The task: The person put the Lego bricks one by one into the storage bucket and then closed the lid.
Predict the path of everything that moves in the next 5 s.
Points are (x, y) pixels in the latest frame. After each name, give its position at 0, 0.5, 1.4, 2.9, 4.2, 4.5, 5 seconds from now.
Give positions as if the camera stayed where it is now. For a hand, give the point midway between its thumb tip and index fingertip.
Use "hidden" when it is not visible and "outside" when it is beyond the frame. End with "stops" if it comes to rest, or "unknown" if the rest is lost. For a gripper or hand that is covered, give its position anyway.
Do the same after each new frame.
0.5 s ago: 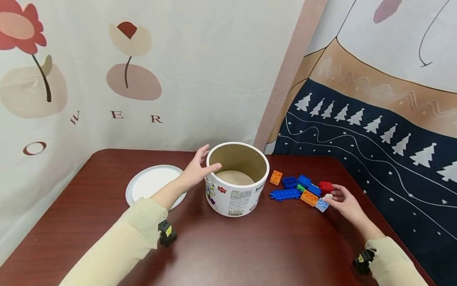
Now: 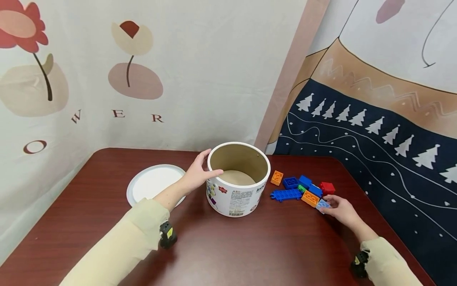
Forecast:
light blue Lego brick: (323, 206) (324, 202) (321, 181) (274, 153) hidden (231, 182) (231, 182)
right hand: (316, 205) (318, 202) (314, 181) (267, 151) (256, 150) (286, 156) (308, 188)

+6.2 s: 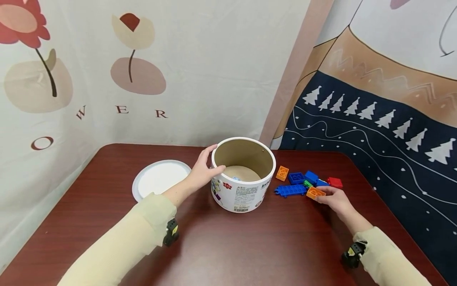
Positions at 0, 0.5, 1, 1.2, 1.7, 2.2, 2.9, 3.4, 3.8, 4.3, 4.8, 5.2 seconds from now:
orange Lego brick: (316, 194) (318, 183) (307, 171) (302, 165) (286, 155) (265, 150) (249, 180) stops
right hand: (311, 194) (310, 182) (301, 170) (296, 164) (280, 153) (260, 150) (252, 148) (289, 147) (325, 166) (339, 181) (334, 193) (335, 196)

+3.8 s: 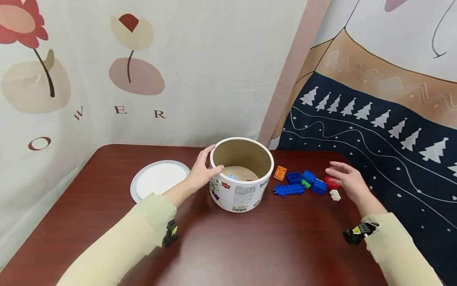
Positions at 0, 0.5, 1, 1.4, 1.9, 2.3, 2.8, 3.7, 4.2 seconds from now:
small white Lego brick: (335, 195) (335, 195) (334, 194) (335, 193) (337, 185) (339, 177) (330, 168) (293, 150) (276, 147)
right hand: (322, 166) (336, 181) (331, 193) (332, 195) unknown

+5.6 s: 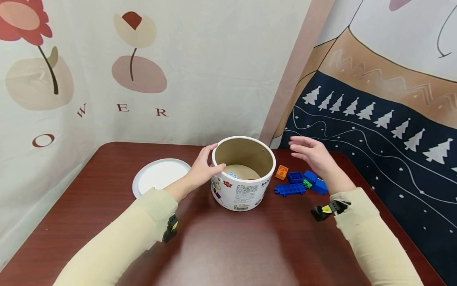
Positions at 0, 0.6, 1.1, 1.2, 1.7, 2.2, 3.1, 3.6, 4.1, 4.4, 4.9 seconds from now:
red Lego brick: (333, 183) (333, 183) (333, 183) (333, 183) (332, 183) (335, 186) (326, 168) (308, 158) (292, 152) (279, 149) (260, 151)
right hand: (285, 142) (331, 163) (335, 175) (334, 177) (329, 183) (329, 181) (322, 164) (307, 153) (290, 147) (274, 143) (256, 146)

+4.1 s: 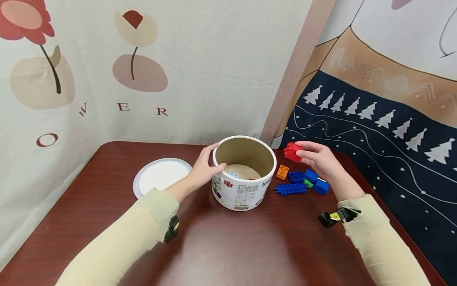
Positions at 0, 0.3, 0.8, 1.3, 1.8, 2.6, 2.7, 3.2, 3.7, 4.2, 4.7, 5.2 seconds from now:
red Lego brick: (293, 153) (280, 149) (261, 151) (252, 157) hidden hidden hidden hidden hidden hidden hidden hidden
tall blue Lego brick: (321, 187) (321, 187) (321, 187) (321, 187) (321, 187) (321, 187) (321, 187) (321, 187) (321, 186) (326, 182) (327, 175) (320, 164)
right hand: (291, 147) (275, 143) (256, 146) (253, 149) (274, 144) (325, 166) (327, 169) (321, 179) (318, 185) (319, 179) (321, 172) (317, 160)

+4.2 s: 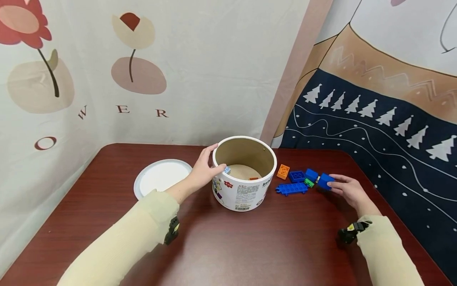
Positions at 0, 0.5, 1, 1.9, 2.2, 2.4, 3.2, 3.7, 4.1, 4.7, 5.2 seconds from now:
tall blue Lego brick: (326, 182) (327, 174) (320, 163) (298, 149) (288, 146) (282, 145) (258, 154) (239, 172) stops
right hand: (319, 179) (322, 171) (317, 160) (295, 144) (286, 141) (280, 140) (256, 150) (267, 141) (299, 142) (320, 166) (319, 177)

